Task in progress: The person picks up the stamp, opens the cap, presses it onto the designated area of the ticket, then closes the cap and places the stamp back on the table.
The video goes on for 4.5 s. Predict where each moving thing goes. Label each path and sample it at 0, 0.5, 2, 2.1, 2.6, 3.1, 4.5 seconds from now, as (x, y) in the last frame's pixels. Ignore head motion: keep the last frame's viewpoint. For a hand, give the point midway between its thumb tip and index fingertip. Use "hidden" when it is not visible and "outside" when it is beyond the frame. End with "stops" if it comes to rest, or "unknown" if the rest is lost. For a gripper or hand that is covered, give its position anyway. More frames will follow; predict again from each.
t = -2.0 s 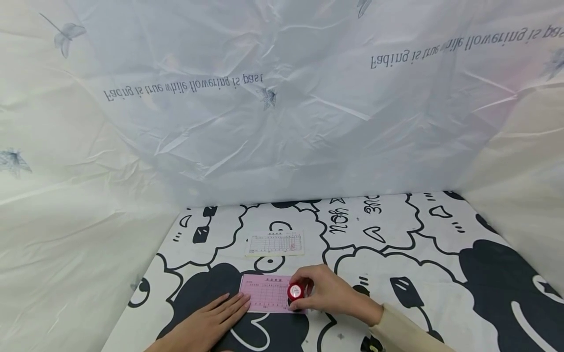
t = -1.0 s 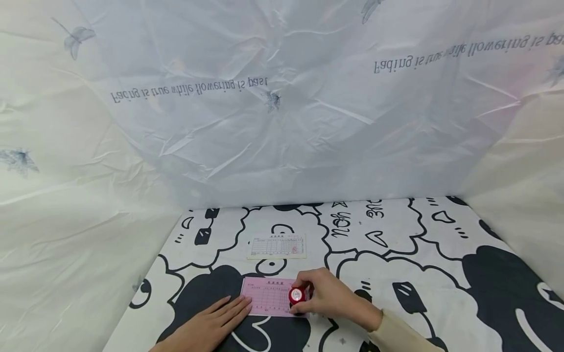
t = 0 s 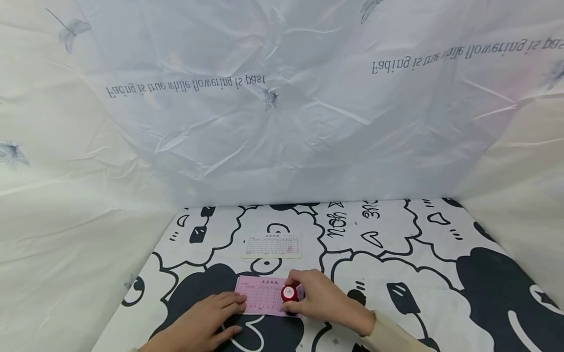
red-handled stamp: (289, 295) (292, 290) (301, 281) (301, 281) (300, 282) (302, 281) (298, 287)
pink paper ticket: (267, 295) (267, 295) (268, 296) (268, 296) (264, 294) (260, 290) (271, 245)
left hand: (246, 324) (243, 299) (240, 295) (239, 294) (235, 291) (232, 281) (243, 243)
right hand: (284, 305) (287, 297) (295, 286) (296, 285) (295, 286) (296, 284) (292, 291)

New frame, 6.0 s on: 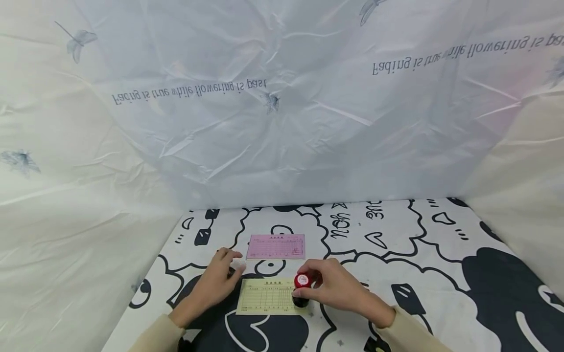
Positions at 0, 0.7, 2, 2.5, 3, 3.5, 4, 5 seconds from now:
red-handled stamp: (301, 287) (299, 286) (293, 293) stops
left hand: (244, 265) (254, 320) (240, 343) stops
right hand: (296, 291) (294, 291) (288, 299) (288, 300) (288, 302) (289, 304) (291, 306) (289, 302)

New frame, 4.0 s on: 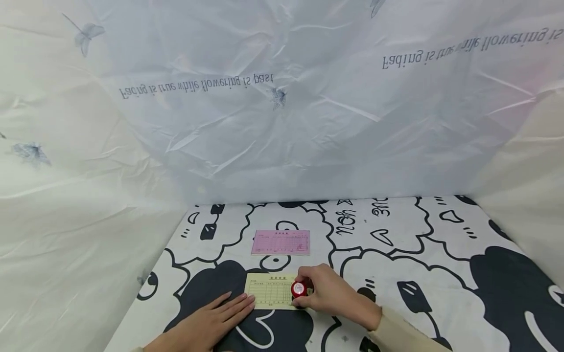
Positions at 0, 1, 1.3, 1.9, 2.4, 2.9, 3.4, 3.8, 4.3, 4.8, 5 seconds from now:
red-handled stamp: (299, 291) (299, 289) (304, 283) (312, 274) (316, 268) (315, 269) (315, 269) (316, 269) (320, 265) (338, 249) (350, 238)
yellow paper ticket: (276, 291) (276, 291) (276, 291) (277, 291) (280, 290) (280, 273) (279, 245) (280, 242) stops
left hand: (247, 335) (247, 334) (251, 310) (247, 295) (248, 292) (250, 268) (251, 245) (252, 242) (252, 242) (269, 242) (284, 248)
right hand: (296, 302) (294, 297) (299, 288) (307, 276) (311, 269) (310, 270) (311, 270) (311, 270) (315, 266) (335, 249) (349, 238)

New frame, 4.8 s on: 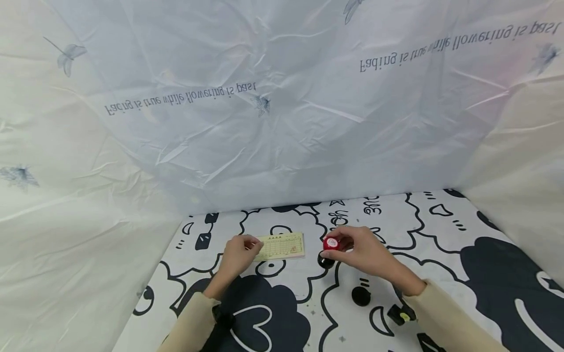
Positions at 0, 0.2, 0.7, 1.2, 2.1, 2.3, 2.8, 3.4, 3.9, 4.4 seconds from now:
red-handled stamp: (330, 250) (342, 239) (367, 217) (374, 212) (372, 212) (372, 214) (365, 220) (345, 235) (335, 250) (332, 253)
black stamp cap: (361, 295) (361, 295) (361, 295) (361, 295) (362, 294) (362, 291) (344, 276) (309, 250) stops
left hand: (263, 247) (278, 252) (324, 281) (360, 299) (375, 306) (377, 302) (356, 282) (317, 255) stops
right hand: (327, 250) (340, 238) (369, 215) (378, 208) (376, 209) (377, 210) (369, 218) (353, 238) (344, 252) (341, 257)

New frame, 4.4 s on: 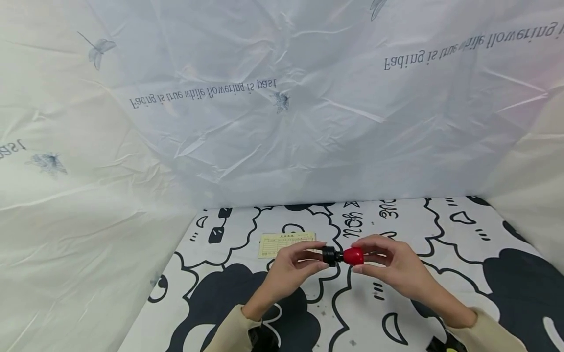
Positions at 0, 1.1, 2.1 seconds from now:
red-handled stamp: (346, 256) (346, 254) (377, 267)
black stamp cap: (326, 255) (326, 255) (374, 279)
left hand: (328, 258) (327, 258) (268, 256)
right hand: (356, 261) (356, 257) (373, 264)

